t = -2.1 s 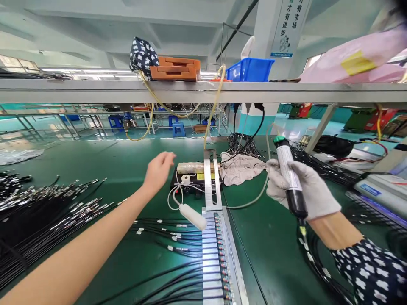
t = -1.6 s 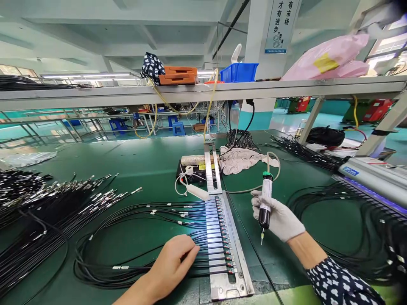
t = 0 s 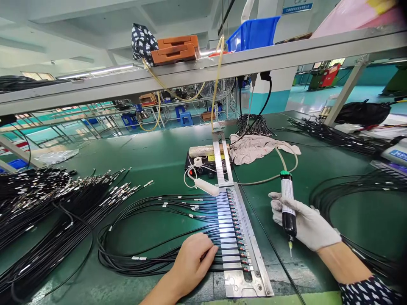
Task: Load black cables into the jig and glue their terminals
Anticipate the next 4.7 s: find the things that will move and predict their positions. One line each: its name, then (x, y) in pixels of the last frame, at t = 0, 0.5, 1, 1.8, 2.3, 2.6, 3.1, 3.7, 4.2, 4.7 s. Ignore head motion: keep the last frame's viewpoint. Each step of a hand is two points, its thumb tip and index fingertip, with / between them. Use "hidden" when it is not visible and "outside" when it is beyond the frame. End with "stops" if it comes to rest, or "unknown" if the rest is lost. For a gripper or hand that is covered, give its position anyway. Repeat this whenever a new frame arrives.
glue dispenser syringe with white label: (288, 206) (287, 205) (279, 195) (264, 192) stops
left hand: (215, 246)/(207, 262) (215, 246)/(207, 261) (213, 210)/(214, 208) (217, 202)/(223, 195) (220, 205)/(224, 198) stops
right hand: (281, 199)/(271, 195) (281, 200)/(272, 196) (274, 181)/(262, 187) (243, 191)/(240, 187) stops

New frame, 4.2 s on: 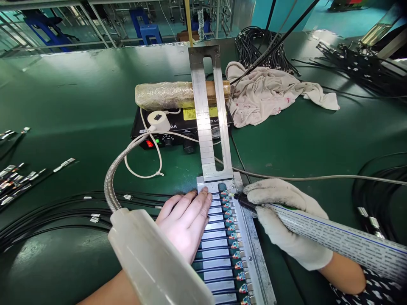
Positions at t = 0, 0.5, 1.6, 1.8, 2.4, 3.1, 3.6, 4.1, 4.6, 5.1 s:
glue dispenser syringe with white label: (324, 235) (326, 234) (336, 244) (334, 250) (332, 246) (333, 246) (332, 241) (341, 249) (336, 265) (335, 264)
right hand: (254, 204)/(252, 200) (254, 203)/(252, 199) (262, 211)/(260, 206) (260, 218)/(260, 211) (257, 213)/(255, 208) (261, 213)/(256, 210) (259, 210)/(254, 207) (267, 214)/(264, 208) (260, 226)/(259, 219) (261, 226)/(260, 221)

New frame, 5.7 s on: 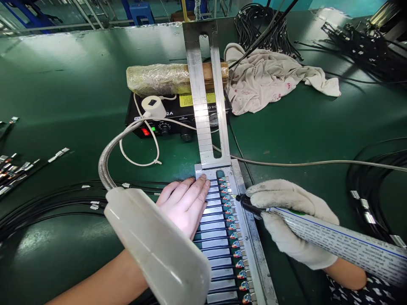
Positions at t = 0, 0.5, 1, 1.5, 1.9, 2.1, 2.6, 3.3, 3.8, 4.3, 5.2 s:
glue dispenser syringe with white label: (324, 237) (324, 231) (340, 258) (327, 249) (330, 253) (329, 253) (330, 250) (341, 272) (335, 263) (340, 270) (341, 266)
right hand: (258, 209)/(256, 203) (258, 204)/(255, 199) (272, 223)/(272, 208) (260, 219)/(258, 209) (263, 222)/(259, 210) (264, 222)/(258, 210) (264, 220)/(260, 210) (274, 238)/(273, 222) (265, 228)/(262, 217) (269, 235)/(264, 222) (269, 232)/(267, 217)

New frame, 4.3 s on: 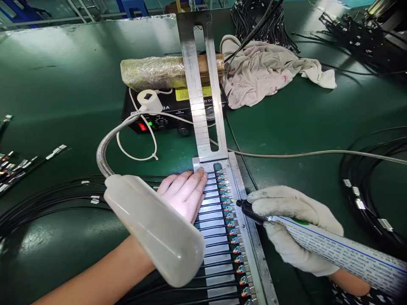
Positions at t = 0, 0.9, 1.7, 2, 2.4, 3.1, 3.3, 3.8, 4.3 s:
glue dispenser syringe with white label: (326, 247) (327, 243) (328, 255) (330, 257) (329, 256) (327, 253) (326, 250) (338, 274) (333, 267)
right hand: (263, 221)/(258, 208) (263, 218)/(261, 203) (266, 228)/(262, 213) (267, 231)/(263, 216) (267, 230)/(263, 215) (267, 228)/(263, 212) (265, 225)/(260, 210) (272, 243)/(269, 225) (269, 239)/(266, 221)

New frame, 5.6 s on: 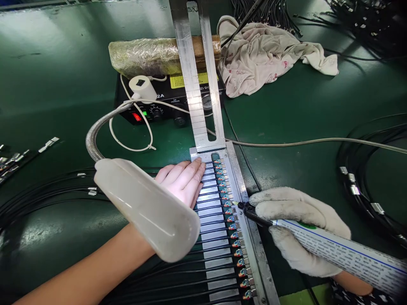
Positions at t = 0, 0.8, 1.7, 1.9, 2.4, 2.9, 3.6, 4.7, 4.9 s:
glue dispenser syringe with white label: (328, 248) (339, 256) (333, 262) (333, 263) (332, 263) (329, 257) (354, 295) (346, 286) (346, 286)
left hand: (200, 183)/(206, 167) (199, 182)/(204, 166) (200, 183)/(205, 167) (201, 183)/(206, 167) (201, 184)/(206, 167) (201, 185)/(206, 167) (200, 184)/(205, 168) (195, 214)/(208, 191) (213, 275)/(218, 233)
right hand: (266, 222)/(265, 208) (276, 230)/(274, 211) (272, 236)/(267, 218) (274, 238)/(269, 220) (273, 239)/(268, 221) (271, 230)/(267, 213) (289, 251)/(287, 235) (277, 251)/(273, 235) (276, 252)/(273, 235)

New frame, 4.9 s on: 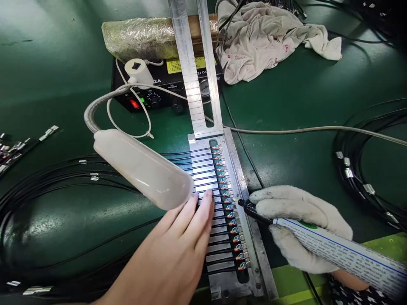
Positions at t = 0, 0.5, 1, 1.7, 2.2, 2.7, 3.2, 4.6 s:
glue dispenser syringe with white label: (328, 247) (326, 243) (323, 239) (325, 253) (328, 254) (330, 258) (326, 254) (337, 272)
left hand: (209, 248)/(214, 213) (217, 250)/(217, 214) (219, 247)/(217, 213) (220, 250)/(218, 212) (220, 248)/(217, 211) (222, 244)/(220, 210) (217, 243)/(224, 217) (218, 243)/(223, 219)
right hand: (268, 225)/(264, 207) (269, 223)/(264, 206) (265, 218)/(262, 201) (272, 231)/(265, 214) (273, 232)/(266, 215) (273, 234)/(266, 217) (274, 233)/(268, 216) (276, 245)/(270, 227)

